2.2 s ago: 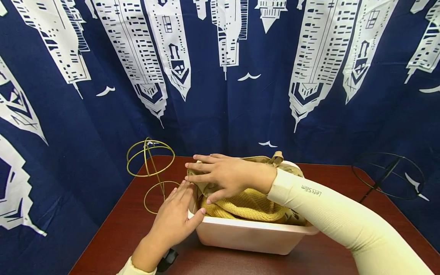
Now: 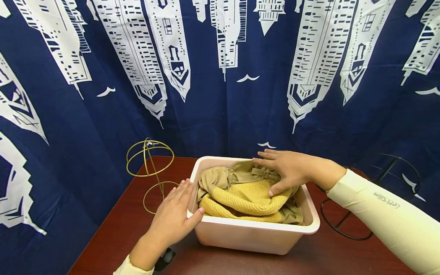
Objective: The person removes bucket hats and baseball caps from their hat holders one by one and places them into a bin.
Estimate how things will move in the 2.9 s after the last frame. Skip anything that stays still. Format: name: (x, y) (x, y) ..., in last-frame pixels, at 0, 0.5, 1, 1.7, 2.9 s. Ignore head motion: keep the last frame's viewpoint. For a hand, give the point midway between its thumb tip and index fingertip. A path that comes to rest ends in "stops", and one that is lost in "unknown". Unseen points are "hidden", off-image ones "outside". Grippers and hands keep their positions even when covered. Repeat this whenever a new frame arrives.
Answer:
right hand: (265, 175) (270, 180) (251, 186) (238, 196) (236, 186)

